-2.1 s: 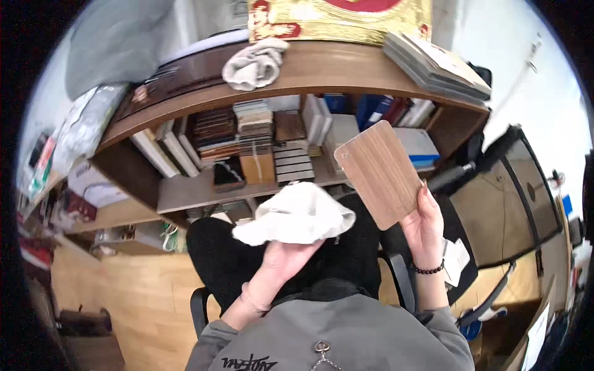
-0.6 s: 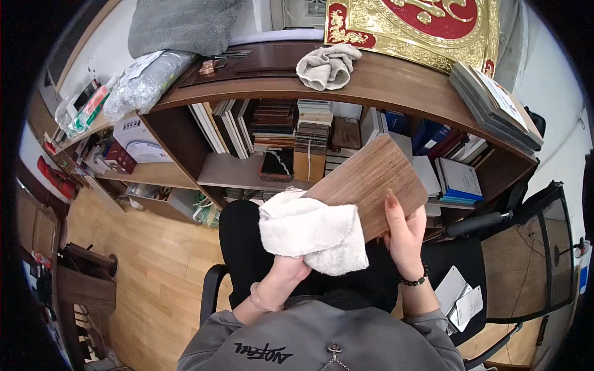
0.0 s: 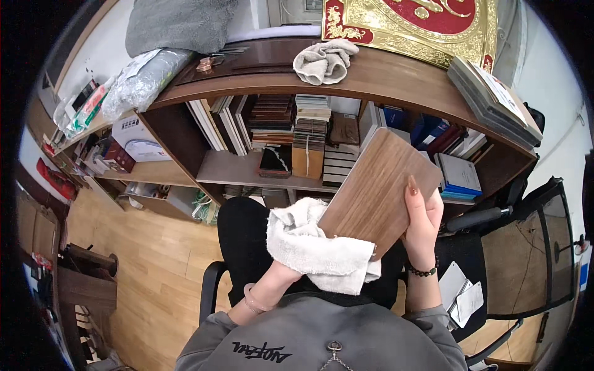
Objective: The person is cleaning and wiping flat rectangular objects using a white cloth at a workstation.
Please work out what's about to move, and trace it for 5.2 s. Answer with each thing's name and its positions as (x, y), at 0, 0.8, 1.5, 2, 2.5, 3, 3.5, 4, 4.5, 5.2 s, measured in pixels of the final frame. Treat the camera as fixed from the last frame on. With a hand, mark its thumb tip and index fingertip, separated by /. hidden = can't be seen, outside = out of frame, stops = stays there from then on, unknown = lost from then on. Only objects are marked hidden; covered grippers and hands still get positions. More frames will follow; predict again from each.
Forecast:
white cloth: (314, 250) (301, 239) (300, 249) (172, 271) (101, 295) (179, 258) (252, 237) (269, 220) (382, 181) (348, 210)
brown wood-grain sample board: (379, 195) (354, 220) (339, 230) (226, 276) (137, 322) (199, 300) (272, 276) (288, 262) (316, 232) (330, 259)
left hand: (321, 248)/(319, 220) (313, 237)/(305, 206) (317, 253)/(310, 219) (192, 294)/(163, 235) (110, 328)/(97, 309) (173, 285)/(162, 259) (227, 260)/(221, 235) (245, 246)/(243, 227) (276, 208)/(297, 208) (299, 227)/(320, 214)
right hand: (401, 196)/(396, 176) (364, 217)/(357, 199) (352, 215)/(349, 191) (214, 274)/(190, 225) (123, 291)/(99, 242) (305, 258)/(303, 187) (360, 283)/(404, 182) (408, 322)/(474, 225) (402, 177)/(406, 169) (379, 209)/(393, 185)

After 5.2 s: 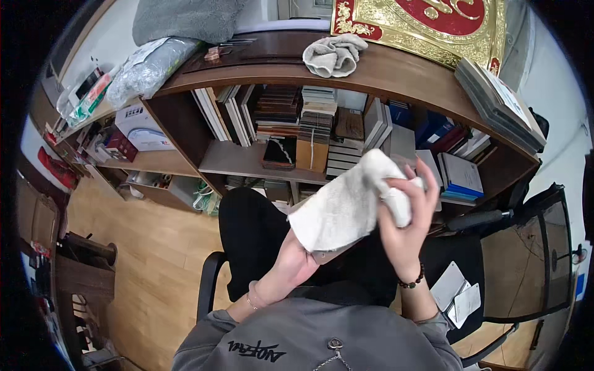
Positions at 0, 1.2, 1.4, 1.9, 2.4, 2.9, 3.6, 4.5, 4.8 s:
white cloth: (353, 202) (327, 212) (318, 219) (368, 213) (374, 208) (335, 229) (335, 222) (359, 201) (362, 204)
brown wood-grain sample board: (332, 252) (330, 187) (335, 183) (333, 190) (318, 192) (329, 196) (323, 200) (325, 205) (328, 226)
left hand: (303, 218)/(324, 206) (276, 208)/(315, 197) (274, 209)/(305, 194) (332, 245)/(346, 206) (278, 201)/(302, 185) (255, 213)/(320, 196) (250, 206)/(314, 190) (246, 213)/(313, 194) (274, 227)/(321, 204)
right hand: (384, 203)/(399, 179) (323, 260)/(310, 231) (324, 252)/(314, 218) (364, 204)/(351, 186) (361, 210)/(372, 182) (328, 246)/(334, 203) (330, 244)/(333, 211) (340, 230)/(354, 190) (340, 234)/(356, 189)

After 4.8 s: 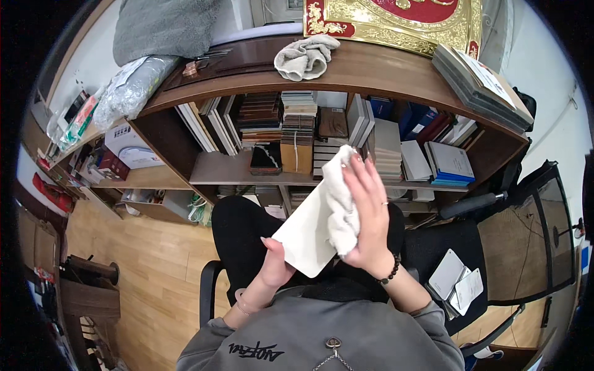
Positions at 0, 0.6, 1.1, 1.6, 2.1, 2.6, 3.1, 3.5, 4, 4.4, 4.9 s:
white cloth: (341, 202) (364, 211) (345, 192) (282, 231) (302, 196) (333, 192) (308, 268) (299, 227) (295, 241) (310, 242) (307, 247)
brown wood-grain sample board: (312, 227) (324, 190) (301, 200) (295, 186) (271, 214) (269, 238) (301, 234) (342, 145) (335, 130) (350, 125) (333, 123)
left hand: (258, 232)/(304, 206) (325, 254)/(275, 187) (255, 213)/(287, 194) (225, 220)/(283, 198) (215, 225)/(267, 202) (240, 215)/(263, 211) (282, 213)/(295, 217) (278, 211)/(287, 203) (275, 226)/(283, 215) (293, 224)/(299, 214) (290, 231)/(297, 221)
right hand: (323, 233)/(332, 188) (346, 201)/(344, 180) (336, 194)/(343, 164) (286, 257)/(263, 248) (297, 218)/(282, 199) (344, 184)/(348, 169) (327, 233)/(324, 233) (355, 159)/(348, 160) (333, 136)/(329, 138) (345, 137)/(345, 142) (331, 186)/(329, 195)

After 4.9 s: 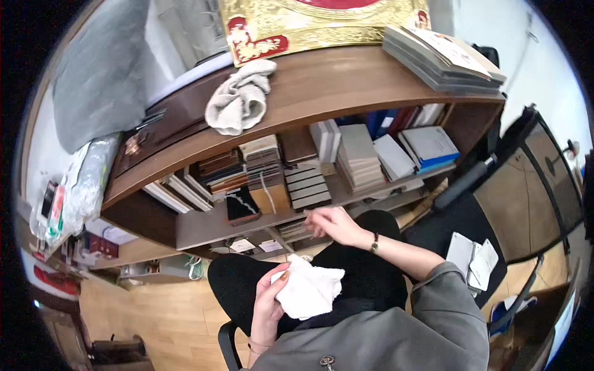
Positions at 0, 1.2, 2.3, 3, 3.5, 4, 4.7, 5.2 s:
white cloth: (308, 288) (325, 313) (344, 272) (292, 246) (265, 305) (298, 251) (290, 263) (303, 274)
gray sample board: (459, 253) (383, 233) (284, 294) (276, 293) (286, 266) (277, 289) (271, 295) (265, 301)
left hand: (286, 278)/(289, 265) (313, 287)/(316, 254) (259, 300)/(283, 261) (231, 294)/(266, 260) (228, 308)/(263, 270) (228, 299)/(267, 266) unknown
right hand: (312, 217)/(313, 226) (411, 228)/(403, 205) (346, 274)/(324, 233) (290, 268)/(296, 255) (291, 311)/(271, 300) (299, 267)/(294, 239) (296, 295)/(281, 273) (297, 300)/(294, 264)

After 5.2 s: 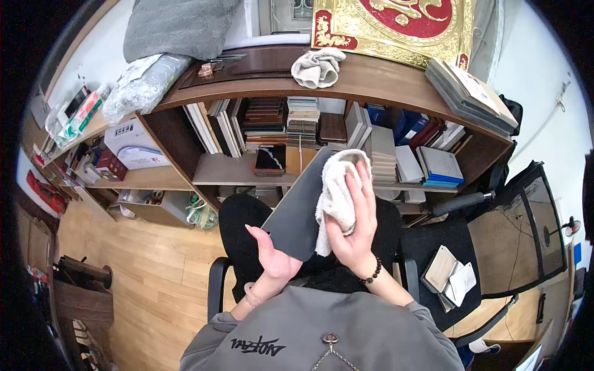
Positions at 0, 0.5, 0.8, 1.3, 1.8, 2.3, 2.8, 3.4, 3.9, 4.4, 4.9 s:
white cloth: (338, 195) (386, 204) (413, 227) (433, 244) (417, 221) (362, 148) (288, 183) (310, 177) (304, 179) (329, 162) (331, 190)
gray sample board: (302, 206) (342, 203) (381, 207) (405, 218) (373, 215) (338, 213) (327, 163) (293, 184) (304, 196) (301, 199) (300, 168)
left hand: (242, 225)/(296, 191) (313, 264)/(310, 229) (280, 286)/(277, 282) (312, 295)/(300, 293) (320, 267)/(315, 265) (307, 191)/(334, 203) (262, 187)/(295, 170) (242, 206)/(284, 177) (255, 201)/(292, 182) (263, 210)/(295, 187) (332, 230)/(293, 161)
right hand: (321, 222)/(338, 180) (369, 213)/(362, 190) (403, 222)/(392, 208) (425, 239)/(417, 226) (412, 227)/(400, 205) (367, 164)/(364, 140) (299, 220)/(284, 193) (303, 220)/(302, 194) (309, 216)/(302, 189) (321, 203)/(315, 173) (330, 197)/(324, 172)

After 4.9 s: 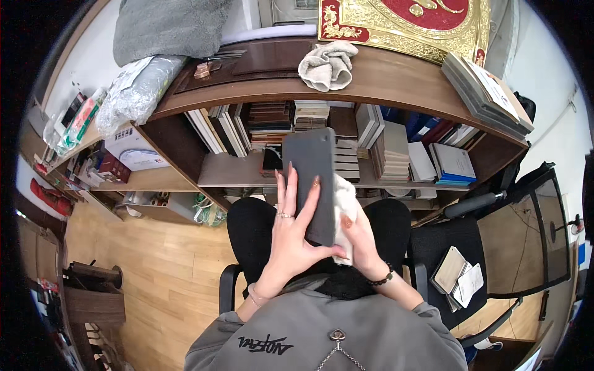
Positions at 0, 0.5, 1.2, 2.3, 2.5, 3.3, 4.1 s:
white cloth: (344, 206) (348, 210) (333, 167) (378, 200) (379, 213) (373, 206) (372, 203)
gray sample board: (310, 184) (305, 183) (304, 204) (337, 158) (346, 127) (339, 130) (337, 126)
left hand: (346, 252)/(302, 175) (263, 229)/(291, 186) (260, 216)/(297, 191) (338, 169)/(329, 153) (344, 154)/(346, 132) (348, 145)/(340, 121) (349, 139)/(338, 116)
right hand: (344, 215)/(336, 185) (337, 207)/(333, 186) (337, 195)/(331, 156) (376, 207)/(377, 187) (383, 220)/(377, 206) (378, 213)/(372, 200) (379, 209)/(371, 196)

